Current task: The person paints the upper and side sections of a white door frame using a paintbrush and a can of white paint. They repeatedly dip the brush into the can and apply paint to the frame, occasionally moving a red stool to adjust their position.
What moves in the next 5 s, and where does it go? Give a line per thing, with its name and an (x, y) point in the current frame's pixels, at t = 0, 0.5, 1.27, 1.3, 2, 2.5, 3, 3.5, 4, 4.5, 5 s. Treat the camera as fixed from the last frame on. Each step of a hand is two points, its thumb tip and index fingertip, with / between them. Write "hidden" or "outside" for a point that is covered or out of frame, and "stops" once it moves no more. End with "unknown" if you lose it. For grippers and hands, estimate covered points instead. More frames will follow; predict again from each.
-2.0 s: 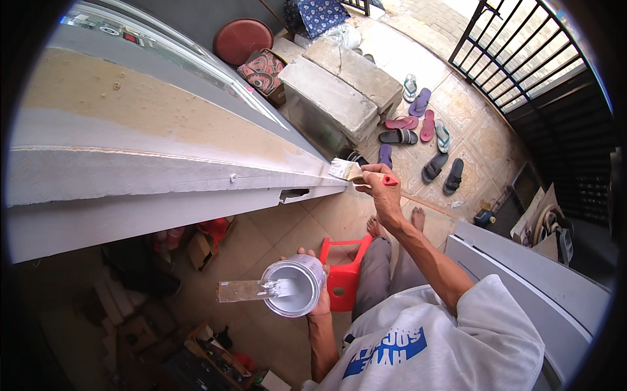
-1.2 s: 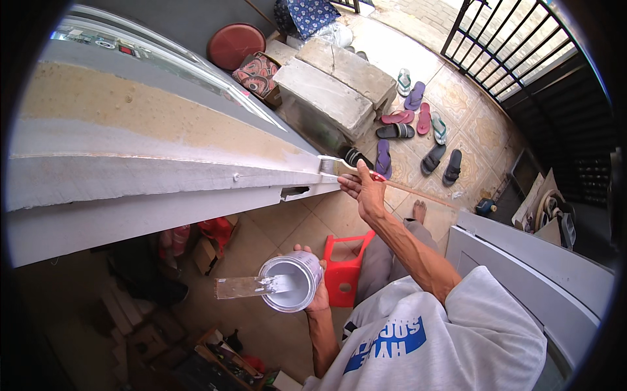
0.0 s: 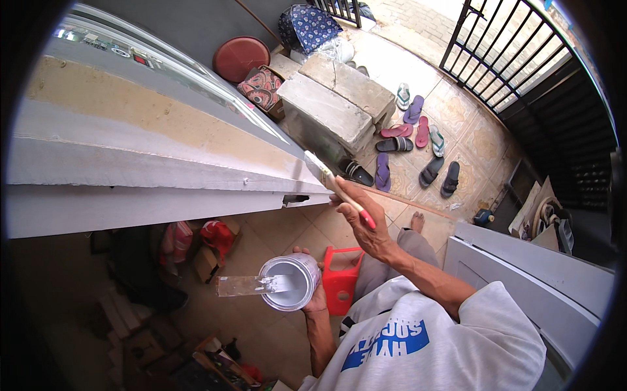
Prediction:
paintbrush with red-tipped wooden handle: (338, 189) (327, 205) (347, 173) (351, 175) (345, 176) (346, 171) (355, 176) (338, 140) (335, 164) (340, 170) (317, 127)
left hand: (275, 283)/(280, 258) (274, 284)/(280, 258) (276, 285)/(280, 259) (276, 284)/(280, 258) (279, 292)/(279, 262) (272, 297)/(273, 264) stops
right hand: (340, 206)/(339, 178) (333, 219)/(331, 190) (362, 165)/(345, 165) (362, 166)/(348, 166) (348, 168)/(338, 168) (351, 202)/(341, 167) (371, 186)/(353, 173) (380, 144)/(347, 137) (361, 156)/(335, 151) (362, 163)/(342, 160) (366, 122)/(326, 119)

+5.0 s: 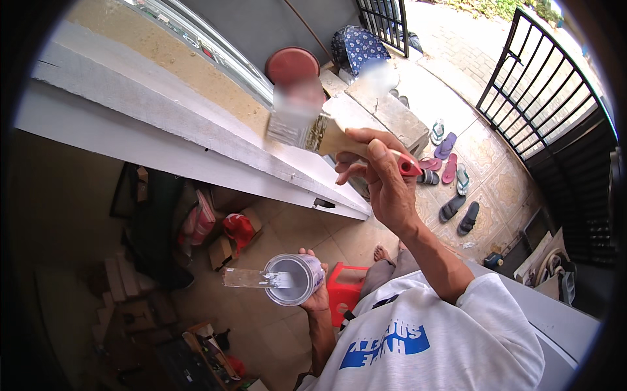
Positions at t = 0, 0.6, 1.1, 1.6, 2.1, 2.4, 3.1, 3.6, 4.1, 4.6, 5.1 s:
paintbrush with red-tipped wooden handle: (341, 143) (355, 142) (341, 133) (338, 122) (347, 128) (358, 131) (361, 173) (365, 189) (352, 183) (368, 196) (339, 172)
open can of white paint with stir stick: (293, 280) (293, 278) (291, 282) (293, 280) (291, 281) (292, 281) (292, 282) (291, 283) (288, 292) (292, 289) (300, 282)
right hand: (378, 145)/(349, 138) (378, 158)/(359, 142) (379, 120)/(351, 123) (368, 117)/(343, 114) (377, 117)/(354, 120) (399, 129)/(368, 123) (375, 169)/(363, 168) (383, 187)/(370, 185) (363, 185)/(354, 182) (377, 194)/(369, 194) (369, 171)/(350, 169)

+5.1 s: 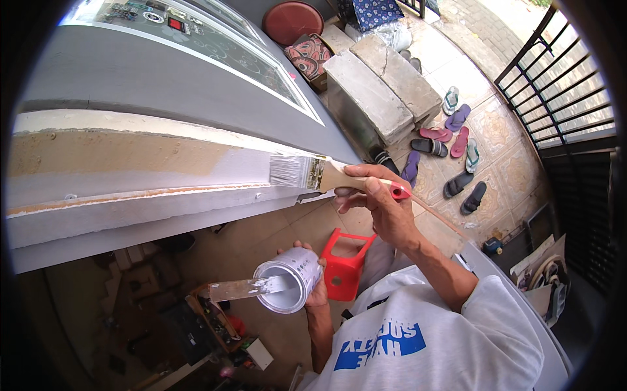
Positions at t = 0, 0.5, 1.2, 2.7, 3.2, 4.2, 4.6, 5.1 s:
paintbrush with red-tipped wooden handle: (337, 176) (396, 187) (380, 185) (380, 185) (335, 300) (352, 247) (346, 257) (338, 257)
open can of white paint with stir stick: (293, 276) (302, 268) (309, 272) (306, 277) (335, 249) (322, 257) (314, 251) (297, 272)
right hand: (374, 180)/(351, 170) (403, 190)/(400, 184) (380, 188)/(379, 180) (383, 188)/(380, 180) (326, 301)/(331, 291) (373, 234)/(359, 233) (380, 259)/(357, 250) (386, 284)/(364, 258)

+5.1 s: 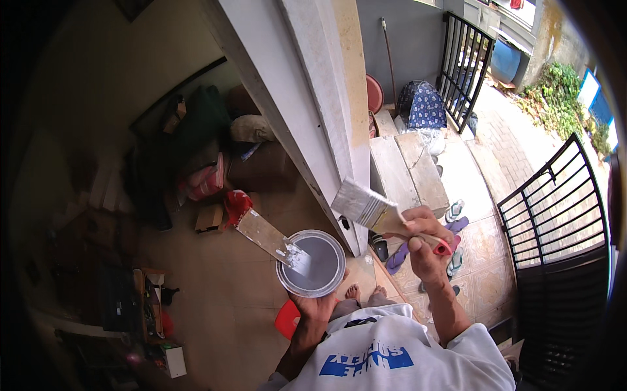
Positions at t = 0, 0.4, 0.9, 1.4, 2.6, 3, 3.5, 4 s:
paintbrush with red-tipped wooden handle: (392, 221) (433, 77) (425, 98) (417, 152) (395, 76) (409, 53) (417, 115) (409, 116)
open can of white paint with stir stick: (312, 264) (306, 265) (304, 267) (302, 268) stops
left hand: (283, 274)/(308, 247) (279, 272)/(301, 249) (280, 276)/(298, 252) (278, 279)/(296, 254) stops
right hand: (415, 244)/(405, 227) (444, 120)/(451, 89) (444, 109)/(429, 86) (432, 164)/(421, 144) (415, 107)/(408, 80) (423, 69)/(409, 41) (437, 134)/(429, 105) (416, 122)/(401, 98)

